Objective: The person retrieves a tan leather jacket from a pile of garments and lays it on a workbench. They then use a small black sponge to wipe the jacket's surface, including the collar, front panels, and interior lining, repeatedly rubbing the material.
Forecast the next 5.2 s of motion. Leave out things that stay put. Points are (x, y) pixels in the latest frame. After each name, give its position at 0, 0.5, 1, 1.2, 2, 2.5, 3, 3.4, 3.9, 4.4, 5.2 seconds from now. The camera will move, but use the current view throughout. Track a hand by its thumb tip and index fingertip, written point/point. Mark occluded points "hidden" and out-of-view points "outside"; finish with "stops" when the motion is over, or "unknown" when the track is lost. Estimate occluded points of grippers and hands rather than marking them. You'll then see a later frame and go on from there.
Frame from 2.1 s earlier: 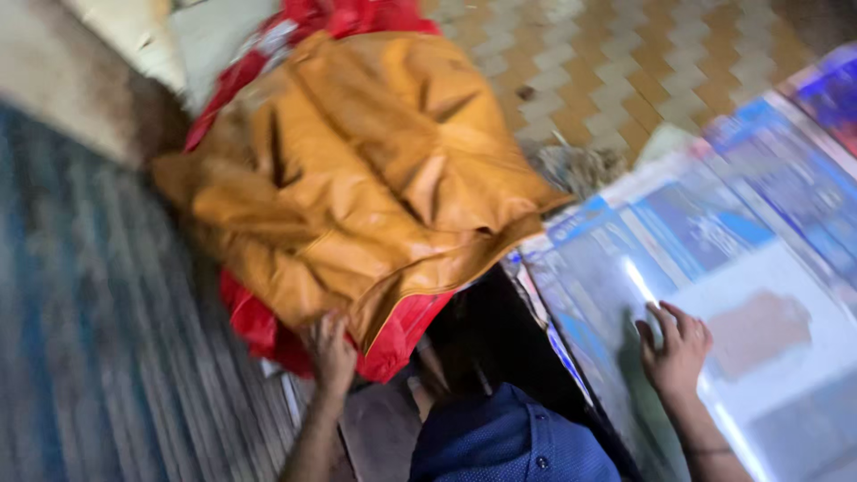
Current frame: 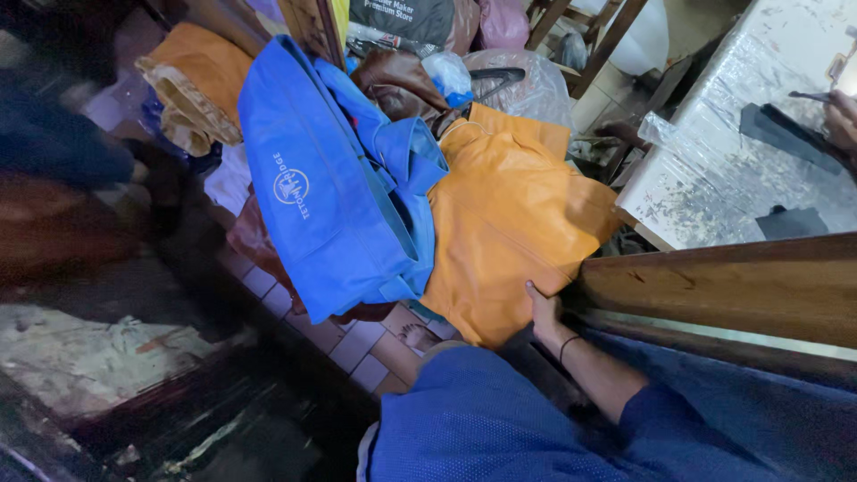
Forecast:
tan leather jacket with buttons and grey lining: (520, 131) (520, 131) (520, 131) (520, 131) (520, 131) (506, 133) (521, 51) outside outside (468, 214) outside
right hand: (524, 272)/(528, 274) (503, 290)/(517, 286) (440, 295)/(453, 270) (488, 172)/(504, 155) (547, 127)/(573, 129) (523, 145)/(528, 150) (548, 51)/(553, 44) outside outside (573, 117)/(582, 85) outside

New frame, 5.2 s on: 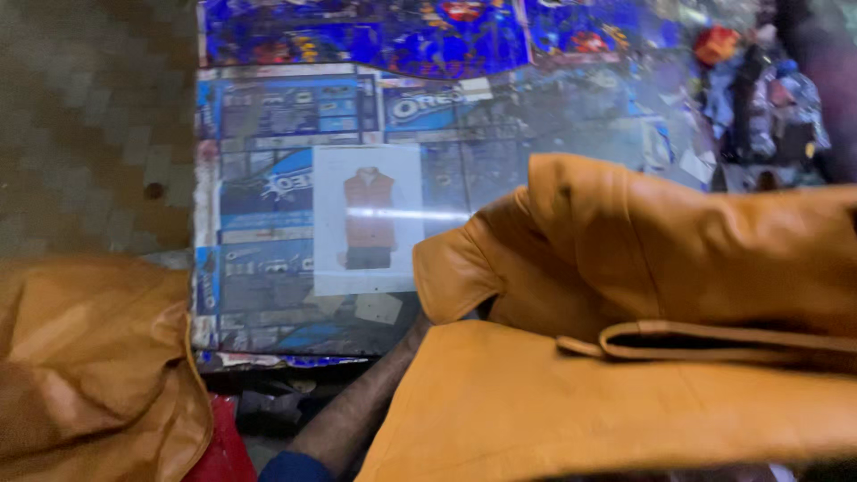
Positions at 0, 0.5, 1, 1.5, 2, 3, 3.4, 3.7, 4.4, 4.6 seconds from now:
tan leather jacket with buttons and grey lining: (629, 328) (420, 199) (432, 183) (451, 176) (443, 162) (494, 188) (492, 196) (458, 215) (428, 220) (460, 211)
left hand: (475, 283)/(485, 255) (351, 246)/(318, 240) (413, 334)/(379, 346) (642, 277)/(660, 273) (441, 193)/(376, 210) (439, 269)/(397, 270) (373, 275)/(345, 256) (339, 293)/(310, 274) (416, 247)/(361, 227) (369, 246)/(355, 236)
right hand: (658, 248)/(648, 206) (523, 188)/(542, 147) (531, 312)/(523, 271) (591, 152)/(564, 137) (513, 238)/(502, 221) (668, 156)/(675, 146) (663, 180)/(668, 170) (642, 190)/(654, 178) (588, 165)/(589, 167) (663, 111)/(675, 106)

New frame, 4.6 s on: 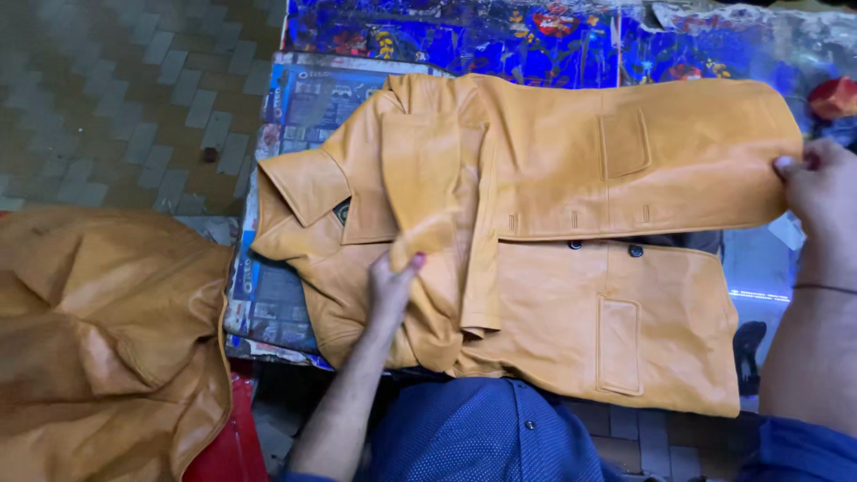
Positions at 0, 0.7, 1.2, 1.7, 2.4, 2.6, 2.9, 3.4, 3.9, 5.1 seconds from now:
tan leather jacket with buttons and grey lining: (516, 234) (502, 245) (476, 233) (479, 233) (487, 222) (483, 237) (474, 239) (509, 209) (538, 96) (598, 197)
left hand: (416, 257)/(403, 243) (381, 433)/(377, 440) (386, 346)/(380, 327) (390, 252)/(384, 215) (294, 305)/(311, 295) (319, 299)/(287, 292) (297, 307)/(275, 316) (297, 76)/(342, 78) (212, 60)/(207, 21) (638, 349)/(662, 335)
right hand: (768, 164)/(784, 162) (474, 237)/(471, 207) (655, 225)/(675, 197) (684, 335)/(701, 314) (734, 405)/(733, 388) (711, 420)/(703, 403) (703, 431)/(694, 404) (761, 281)/(762, 275) outside outside

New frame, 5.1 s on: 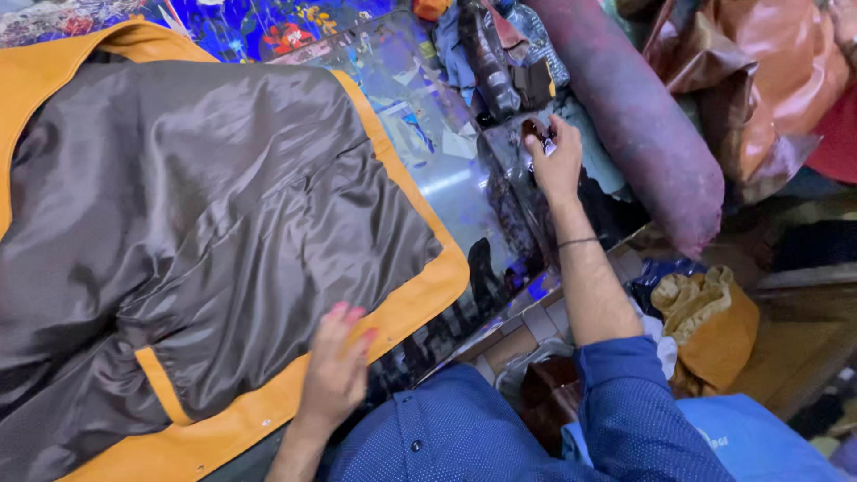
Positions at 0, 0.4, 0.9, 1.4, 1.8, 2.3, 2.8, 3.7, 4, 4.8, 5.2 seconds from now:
tan leather jacket with buttons and grey lining: (201, 248) (242, 229) (255, 238) (255, 238) (255, 238) (255, 238) (255, 238) (255, 238) (255, 238) (234, 245) (217, 247)
small black sponge: (534, 84) (538, 79) (518, 209) (508, 258) (517, 253) (519, 252) (524, 252) (512, 255) (519, 254) (484, 252) (477, 225)
left hand: (357, 356)/(363, 333) (468, 272)/(465, 243) (513, 239)/(480, 214) (509, 270)/(488, 239) (506, 267)/(506, 235) (498, 260)/(509, 244) (507, 276)/(505, 250) (510, 259)/(504, 244) (509, 272)/(520, 252) (438, 216)/(433, 188) (395, 196)/(383, 166)
right hand: (528, 140)/(549, 116) (541, 81)/(555, 73) (534, 212)/(541, 197) (523, 263)/(521, 245) (533, 243)/(531, 225) (535, 254)/(530, 237) (535, 261)/(536, 249) (517, 266)/(520, 251) (523, 265)/(523, 250) (497, 243)/(486, 232) (481, 216)/(469, 209)

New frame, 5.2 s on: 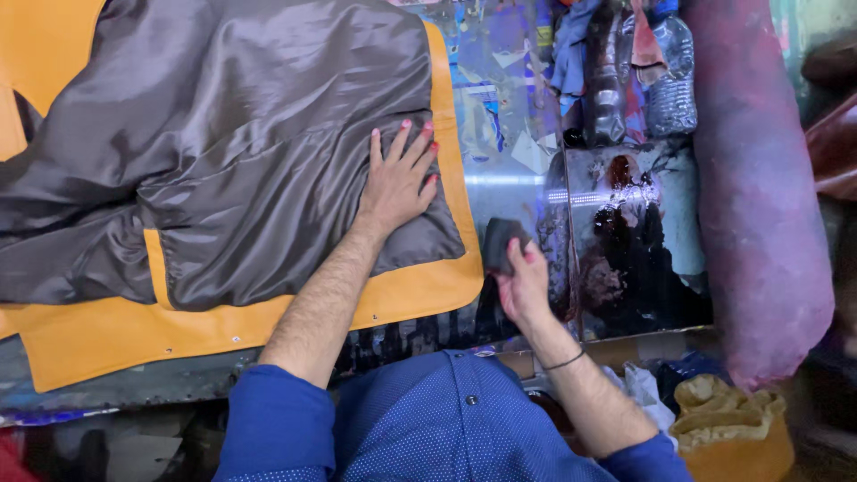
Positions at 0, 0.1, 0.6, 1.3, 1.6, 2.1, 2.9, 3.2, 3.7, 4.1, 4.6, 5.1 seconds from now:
tan leather jacket with buttons and grey lining: (234, 167) (227, 171) (210, 176) (209, 180) (216, 187) (223, 203) (204, 196) (201, 161) (195, 115) (191, 108) (196, 104) (179, 103)
small black sponge: (505, 246) (512, 207) (453, 119) (469, 219) (480, 243) (491, 239) (514, 276) (500, 302) (480, 218) (479, 208) (409, 255) (483, 238)
left hand: (433, 183)/(433, 147) (433, 182)/(431, 150) (432, 183)/(425, 150) (431, 183)/(427, 149) (436, 190)/(436, 166) (448, 293)/(451, 270) (458, 231)/(466, 221) (471, 191)/(492, 174) (428, 209)/(452, 191) (420, 203)/(448, 185) (420, 205)/(449, 187) (404, 200)/(408, 175)
right hand: (513, 239)/(505, 226) (510, 208)/(511, 191) (462, 130)/(457, 110) (485, 219)/(464, 206) (495, 242)/(480, 225) (488, 262)/(486, 241) (502, 282)/(514, 270) (493, 302)/(507, 287) (468, 224)/(481, 217) (459, 213)/(473, 202) (420, 264)/(427, 249) (466, 245)/(478, 238)

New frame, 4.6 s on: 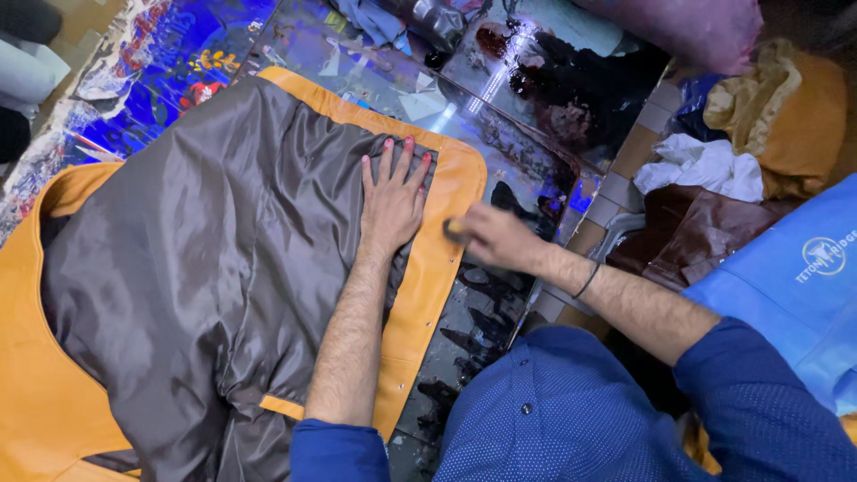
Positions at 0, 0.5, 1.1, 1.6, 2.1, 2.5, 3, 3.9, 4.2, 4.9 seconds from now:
tan leather jacket with buttons and grey lining: (228, 288) (229, 296) (230, 318) (228, 328) (229, 351) (229, 358) (229, 366) (228, 367) (224, 362) (234, 348)
small black sponge: (458, 232) (491, 161) (442, 204) (482, 202) (418, 288) (422, 275) (426, 287) (427, 364) (394, 339) (456, 287)
left hand: (422, 194)/(427, 158) (411, 201)/(395, 182) (389, 211)/(381, 209) (385, 288)/(355, 275) (362, 286)/(354, 290) (361, 287)/(354, 291) (354, 326)/(346, 326) (348, 329)/(339, 332) stops
right hand: (472, 228)/(464, 213) (486, 180)/(488, 165) (451, 221)/(441, 204) (477, 222)/(480, 208) (431, 291)/(428, 279) (430, 285)/(424, 271) (428, 306)/(427, 297) (444, 358)/(427, 342) (413, 352)/(397, 336) (464, 313)/(454, 298)

